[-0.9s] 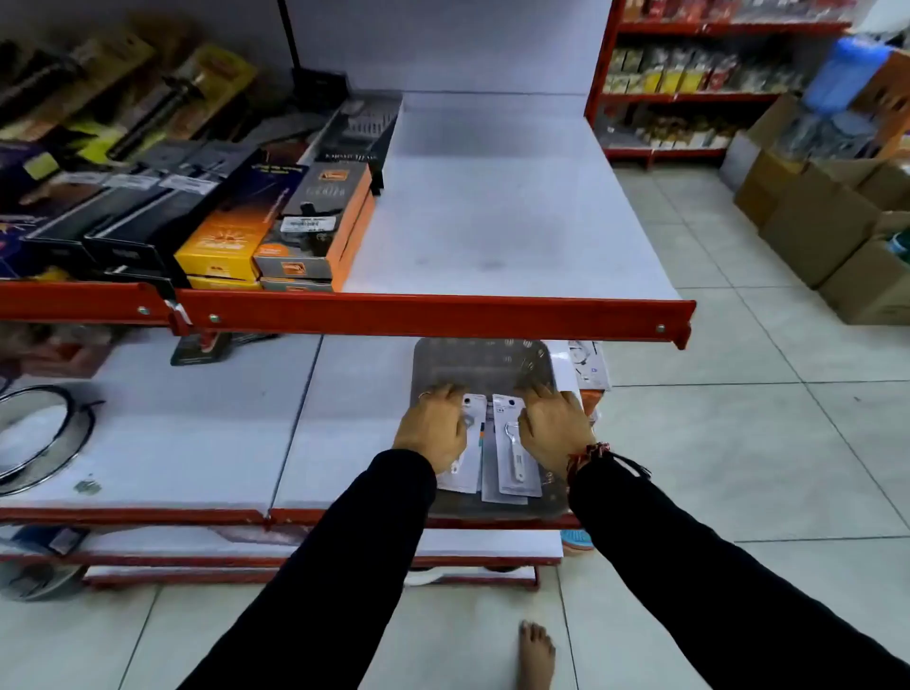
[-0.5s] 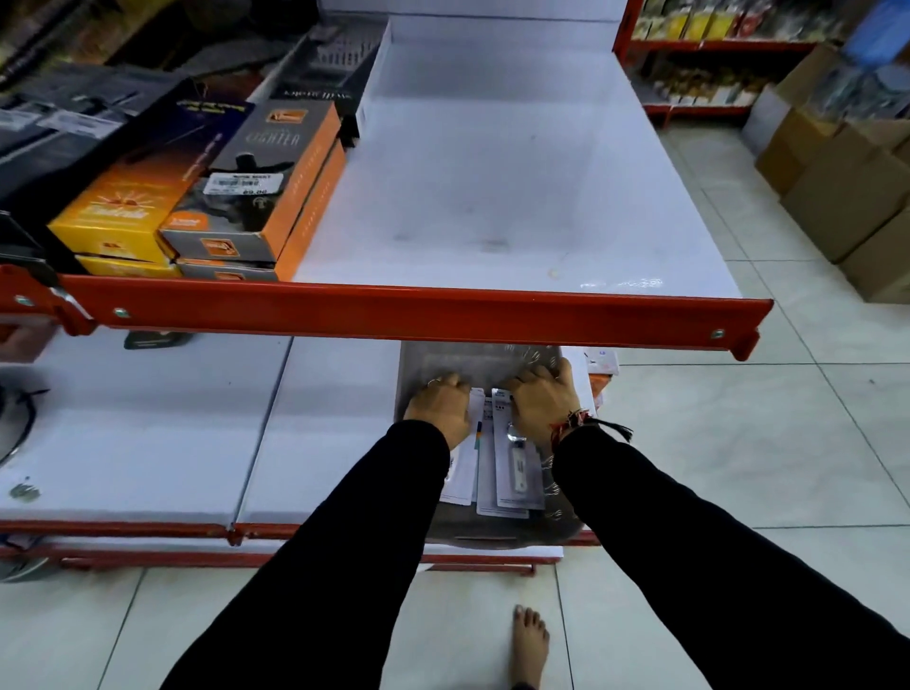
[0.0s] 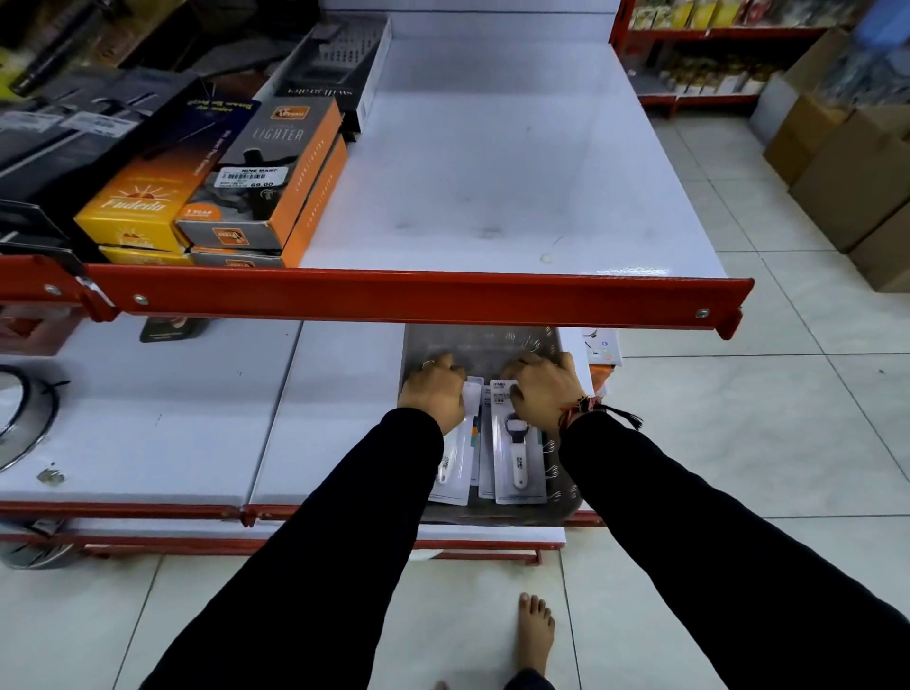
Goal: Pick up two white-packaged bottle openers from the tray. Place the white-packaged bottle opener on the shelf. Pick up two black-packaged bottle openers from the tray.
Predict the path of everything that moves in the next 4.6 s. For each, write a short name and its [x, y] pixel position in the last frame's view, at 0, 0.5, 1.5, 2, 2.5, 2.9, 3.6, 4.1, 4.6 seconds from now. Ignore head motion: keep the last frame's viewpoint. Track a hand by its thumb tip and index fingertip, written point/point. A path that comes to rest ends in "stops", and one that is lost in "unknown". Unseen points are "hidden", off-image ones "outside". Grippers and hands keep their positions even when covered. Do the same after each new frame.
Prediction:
white-handled bottle opener pack: [455, 444] [445, 444] [366, 91] [387, 194] [407, 229] [401, 221] [392, 207] stops
white-handled bottle opener pack: [518, 444] [518, 449] [517, 90] [484, 189] [489, 228] stops
left hand: [453, 400]/[456, 379] [427, 384]/[439, 374] outside [364, 89]/[383, 95] [398, 167]/[401, 163] [416, 151]/[426, 157] [461, 413]/[465, 407] [462, 407]/[468, 379] [456, 380]/[464, 377]
right hand: [517, 388]/[506, 377] [542, 389]/[514, 370] outside [494, 75]/[467, 76] [492, 166]/[484, 142] [501, 159]/[495, 141] [521, 428]/[516, 410] [514, 409]/[511, 385] [523, 391]/[513, 371]

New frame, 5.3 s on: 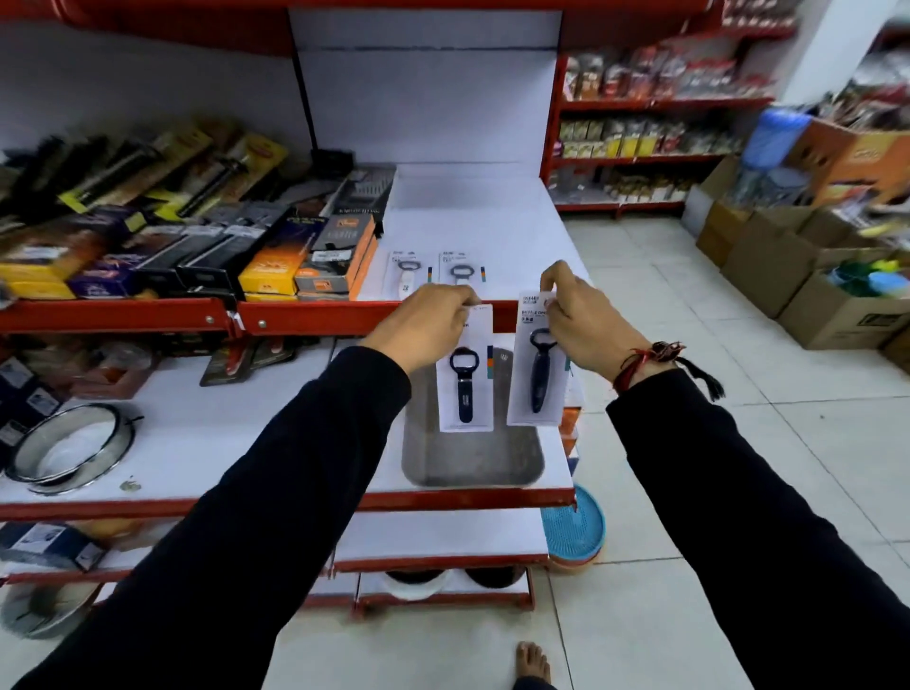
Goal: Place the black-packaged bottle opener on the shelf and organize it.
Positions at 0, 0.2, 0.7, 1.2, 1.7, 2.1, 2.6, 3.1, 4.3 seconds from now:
black-handled bottle opener pack: [465, 370] [481, 288] [509, 243] [508, 279] [507, 290] [507, 290] [507, 290] [507, 290] [503, 280]
black-handled bottle opener pack: [540, 360] [560, 275] [566, 244] [561, 278] [561, 278] hidden hidden hidden [546, 277]
left hand: [461, 305]/[474, 302] [475, 217]/[490, 217] [501, 194]/[512, 201] [501, 235]/[506, 244] [474, 222]/[478, 222] [401, 266]/[402, 262] [396, 279]/[406, 267] [422, 260]/[422, 242] [523, 295]/[508, 266]
right hand: [560, 304]/[548, 295] [589, 215]/[573, 206] [577, 196]/[568, 185] [556, 237]/[551, 244] [532, 227]/[523, 227] [460, 282]/[455, 262] [451, 288]/[441, 266] [470, 261]/[464, 241] [553, 279]/[545, 258]

